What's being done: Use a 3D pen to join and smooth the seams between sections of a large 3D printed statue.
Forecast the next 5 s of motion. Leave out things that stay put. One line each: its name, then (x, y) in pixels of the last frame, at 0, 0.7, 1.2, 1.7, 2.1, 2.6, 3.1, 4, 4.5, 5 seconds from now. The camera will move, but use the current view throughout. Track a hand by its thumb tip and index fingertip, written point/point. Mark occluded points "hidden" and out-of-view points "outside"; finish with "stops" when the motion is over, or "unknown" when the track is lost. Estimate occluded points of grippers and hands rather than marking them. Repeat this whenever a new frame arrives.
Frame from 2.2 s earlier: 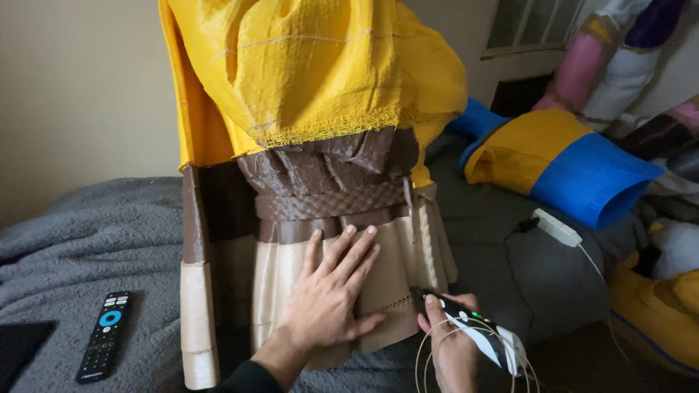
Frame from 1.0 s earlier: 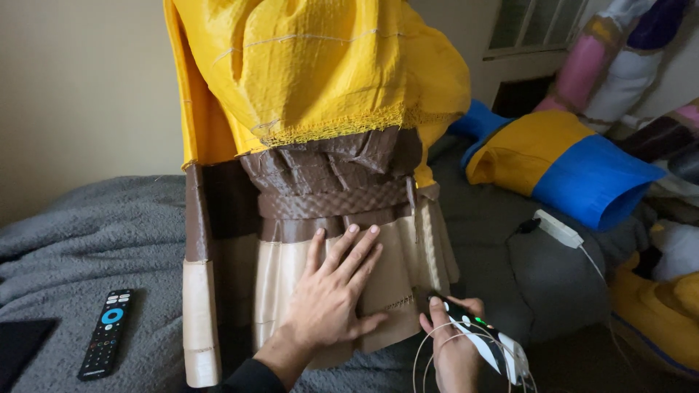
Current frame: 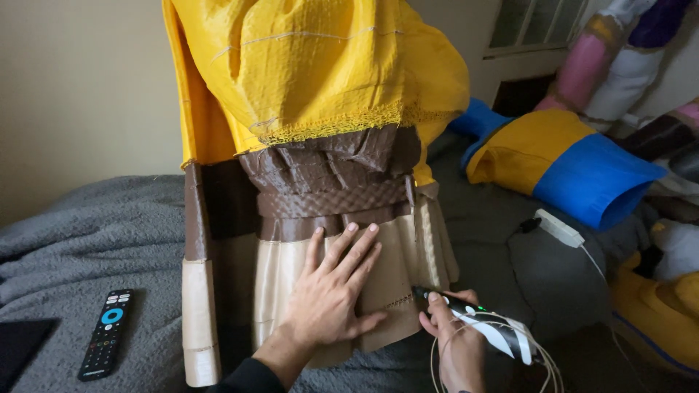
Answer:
black and white 3D pen: (474, 320) (480, 328) (469, 333) (455, 338) (445, 343) (468, 338) (475, 333) (473, 320) (471, 324) (469, 327)
left hand: (383, 321)/(375, 243) (382, 319)/(374, 243) (383, 322)/(376, 241) (383, 322)/(375, 242) (382, 323)/(376, 242) (384, 307)/(377, 242) (381, 309)/(376, 242) (383, 308)/(377, 240) (385, 312)/(380, 242) (396, 348)/(413, 288)
right hand: (435, 297)/(441, 299) (436, 301)/(441, 305) (424, 308)/(432, 313) (407, 315)/(419, 314) (399, 321)/(412, 317) (419, 314)/(432, 313) (433, 305)/(440, 307) (435, 296)/(443, 298) stops

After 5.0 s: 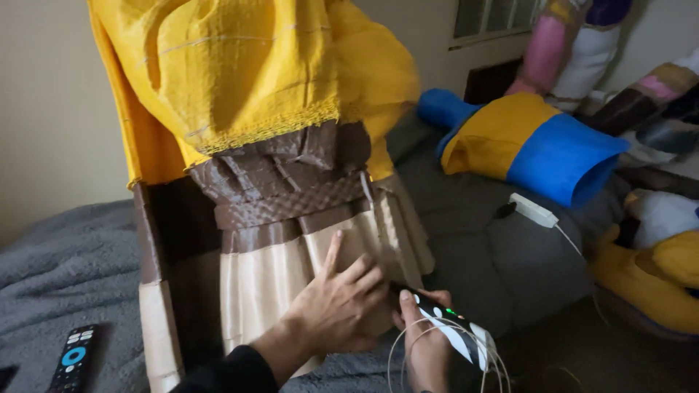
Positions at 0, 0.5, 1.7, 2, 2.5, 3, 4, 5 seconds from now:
black and white 3D pen: (443, 321) (441, 321) (449, 309) (451, 311) (449, 323) (437, 330) (414, 347) (413, 352)
left hand: (370, 351)/(382, 289) (384, 340)/(382, 282) (386, 341)/(383, 253) (385, 341)/(382, 254) (376, 333)/(386, 256) (349, 295)/(369, 246) (344, 292)/(365, 250) (346, 292)/(365, 251)
right hand: (407, 296)/(416, 296) (405, 294)/(416, 293) (408, 290)/(413, 296) (408, 291)/(417, 298) (406, 302)/(413, 303) (391, 307)/(403, 309) (368, 324)/(385, 315) (366, 328)/(387, 318)

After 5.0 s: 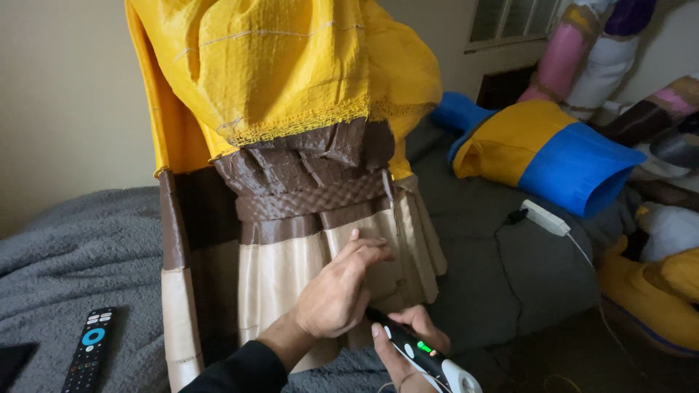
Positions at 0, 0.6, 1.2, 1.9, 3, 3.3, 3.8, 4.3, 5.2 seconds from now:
black and white 3D pen: (422, 355) (428, 353) (452, 343) (464, 325) (463, 324) (458, 326) stops
left hand: (360, 292)/(382, 252) (361, 286)/(384, 247) (370, 293)/(402, 241) (373, 289)/(402, 242) (406, 327)/(425, 272) (403, 325)/(415, 261) (408, 324)/(412, 256) stops
right hand: (375, 328)/(396, 319) (383, 325)/(398, 320) (405, 312)/(420, 312) (421, 298)/(430, 301) stops

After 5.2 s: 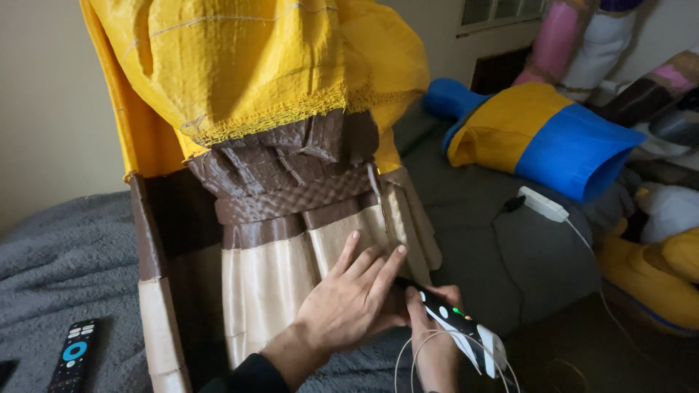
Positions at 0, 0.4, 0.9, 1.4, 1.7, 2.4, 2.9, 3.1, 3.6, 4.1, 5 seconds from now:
black and white 3D pen: (452, 321) (450, 307) (457, 301) (460, 303) (461, 304) (451, 309) (452, 316) (451, 318) (451, 307) (462, 308) (455, 306)
left hand: (404, 324)/(400, 246) (402, 327)/(396, 245) (400, 333)/(400, 246) (399, 321)/(402, 250) (403, 328)/(399, 244) (402, 332)/(397, 244) (402, 331)/(404, 251) (404, 328)/(406, 256) (404, 336)/(398, 244) stops

